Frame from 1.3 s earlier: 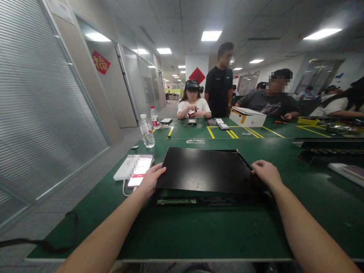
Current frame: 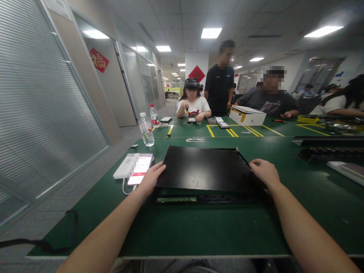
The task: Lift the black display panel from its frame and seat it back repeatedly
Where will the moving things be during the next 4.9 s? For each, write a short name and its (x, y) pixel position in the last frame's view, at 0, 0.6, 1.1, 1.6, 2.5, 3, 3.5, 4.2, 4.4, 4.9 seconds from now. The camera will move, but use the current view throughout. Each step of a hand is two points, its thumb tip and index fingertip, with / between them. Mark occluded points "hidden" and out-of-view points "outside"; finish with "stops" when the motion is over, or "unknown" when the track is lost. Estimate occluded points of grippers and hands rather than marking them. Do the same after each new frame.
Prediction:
right hand: (252, 164)/(250, 165) (252, 165)/(250, 166) (252, 164)/(250, 166) (252, 165)/(249, 166) (252, 165)/(250, 166) (253, 165)/(250, 166) (255, 164)/(252, 164) (248, 168)/(245, 164) (249, 169)/(245, 165) (251, 173)/(247, 169)

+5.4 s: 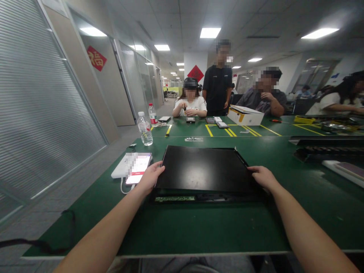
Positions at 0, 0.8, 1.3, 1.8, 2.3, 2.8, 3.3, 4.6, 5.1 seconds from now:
right hand: (254, 175)/(245, 170) (255, 177)/(245, 170) (253, 175)/(245, 169) (253, 176)/(247, 173) (257, 180)/(247, 173) (257, 180)/(250, 175) stops

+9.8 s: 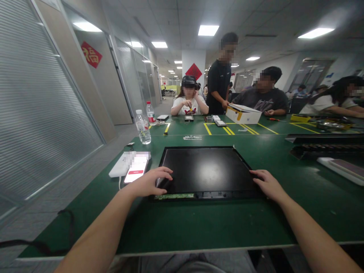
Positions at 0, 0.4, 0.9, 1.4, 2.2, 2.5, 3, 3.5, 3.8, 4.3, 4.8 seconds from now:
left hand: (165, 192)/(172, 182) (167, 186)/(170, 177) (160, 173)/(164, 171) (159, 174)/(164, 169) (158, 174)/(163, 164) (158, 174)/(162, 164) (158, 174)/(160, 169) (159, 169)/(162, 164) (161, 167)/(161, 161) (168, 168)/(162, 159) (170, 172)/(167, 162)
right hand: (254, 178)/(247, 173) (254, 178)/(248, 173) (256, 177)/(248, 172) (257, 177)/(249, 173) (258, 179)/(249, 172) (257, 179)/(247, 173) (248, 168)/(247, 169) (247, 167)/(245, 164) stops

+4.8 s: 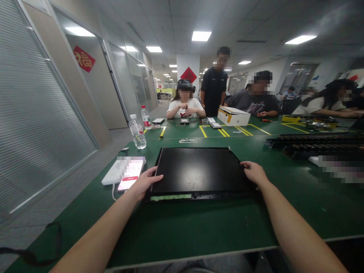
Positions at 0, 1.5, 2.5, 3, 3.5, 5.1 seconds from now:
black display panel: (198, 169) (199, 163) (200, 161) (218, 152) (257, 148) (262, 153)
left hand: (166, 177)/(163, 166) (164, 171)/(162, 156) (153, 166)/(157, 158) (161, 167)/(162, 161) (169, 179)/(167, 168) (173, 201)/(179, 184)
right hand: (245, 170)/(240, 165) (241, 163)/(238, 164) (246, 160)/(241, 156) (258, 158)/(256, 153) (271, 159)/(278, 162) (270, 163)/(273, 163)

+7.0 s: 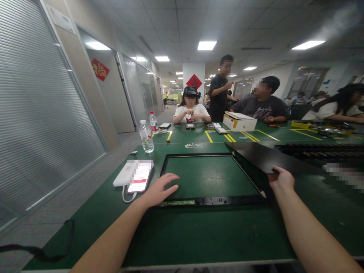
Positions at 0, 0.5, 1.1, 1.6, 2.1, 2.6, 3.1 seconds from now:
black display panel: hidden (237, 142) (207, 161) (199, 166) (198, 165) (201, 168) (202, 170)
left hand: (178, 186)/(182, 180) (173, 177)/(174, 171) (159, 169)/(163, 161) (156, 168)/(159, 158) (157, 169)/(160, 158) (163, 168)/(163, 160) (163, 169)/(164, 161)

